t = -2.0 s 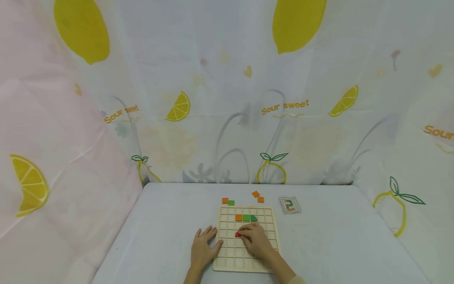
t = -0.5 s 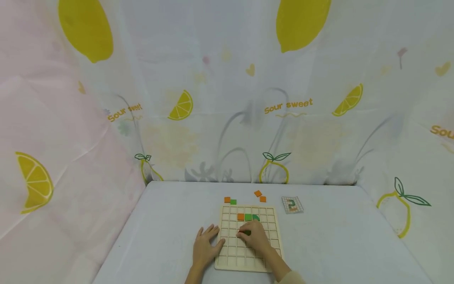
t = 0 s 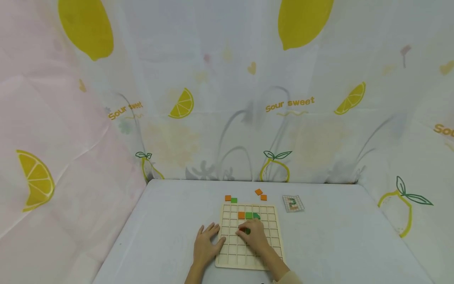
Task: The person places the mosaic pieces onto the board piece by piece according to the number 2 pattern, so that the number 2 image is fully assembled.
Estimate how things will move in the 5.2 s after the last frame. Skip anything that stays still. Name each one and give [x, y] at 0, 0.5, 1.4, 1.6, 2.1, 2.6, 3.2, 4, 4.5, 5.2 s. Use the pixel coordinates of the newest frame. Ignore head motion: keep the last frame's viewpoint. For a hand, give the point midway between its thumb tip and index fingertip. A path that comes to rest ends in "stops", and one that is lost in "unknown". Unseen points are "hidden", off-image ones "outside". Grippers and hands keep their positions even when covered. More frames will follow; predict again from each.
green square mosaic tile: [234, 200] [234, 200] [234, 200] [234, 200] [234, 200] [234, 200] [236, 199] [252, 199] [252, 198] [254, 215]
right hand: [233, 231] [237, 231] [259, 198] [258, 197] [227, 199] [230, 200] [227, 205] [245, 198] [249, 200] [248, 217]

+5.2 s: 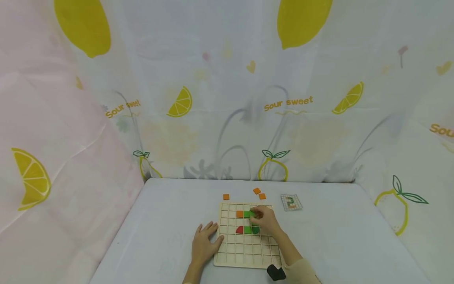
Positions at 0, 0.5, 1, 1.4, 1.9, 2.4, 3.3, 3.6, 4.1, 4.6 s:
green square mosaic tile: [253, 214] [242, 231] [241, 234] [241, 235] [242, 236] hidden hidden hidden hidden [240, 238]
right hand: [247, 215] [238, 234] [235, 234] [237, 234] [236, 233] [234, 234] [232, 235] [234, 237] stops

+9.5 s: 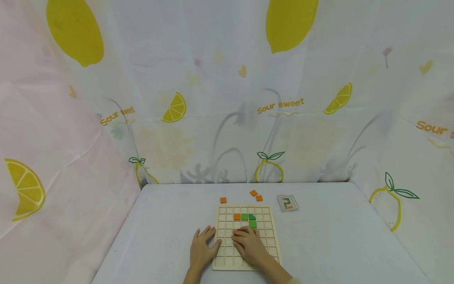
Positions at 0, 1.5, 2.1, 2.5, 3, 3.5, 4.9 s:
orange square mosaic tile: [253, 193] [253, 193] [252, 195] [251, 197] [251, 198] [245, 202] [239, 242]
right hand: [228, 241] [241, 200] [239, 200] [246, 201] [248, 201] [240, 204] [235, 244]

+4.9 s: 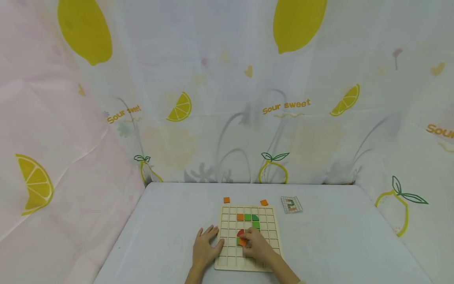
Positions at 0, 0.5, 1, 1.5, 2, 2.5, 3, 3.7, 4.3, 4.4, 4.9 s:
orange square mosaic tile: [243, 242] [242, 243] [241, 248] stops
right hand: [238, 244] [236, 243] [234, 249] [233, 253] [233, 253] [232, 253] [230, 252] [231, 257] [235, 212] [234, 205] [226, 201]

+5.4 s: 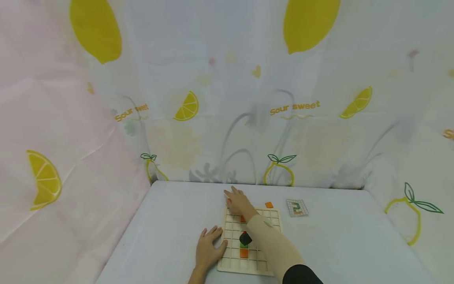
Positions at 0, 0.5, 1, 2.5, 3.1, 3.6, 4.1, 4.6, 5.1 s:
orange square mosaic tile: [229, 201] hidden hidden [227, 203] [227, 202] [235, 198] [240, 203] hidden hidden
right hand: [222, 197] [220, 205] [223, 205] [223, 205] [223, 203] [230, 199] [236, 206] [241, 207] [247, 208]

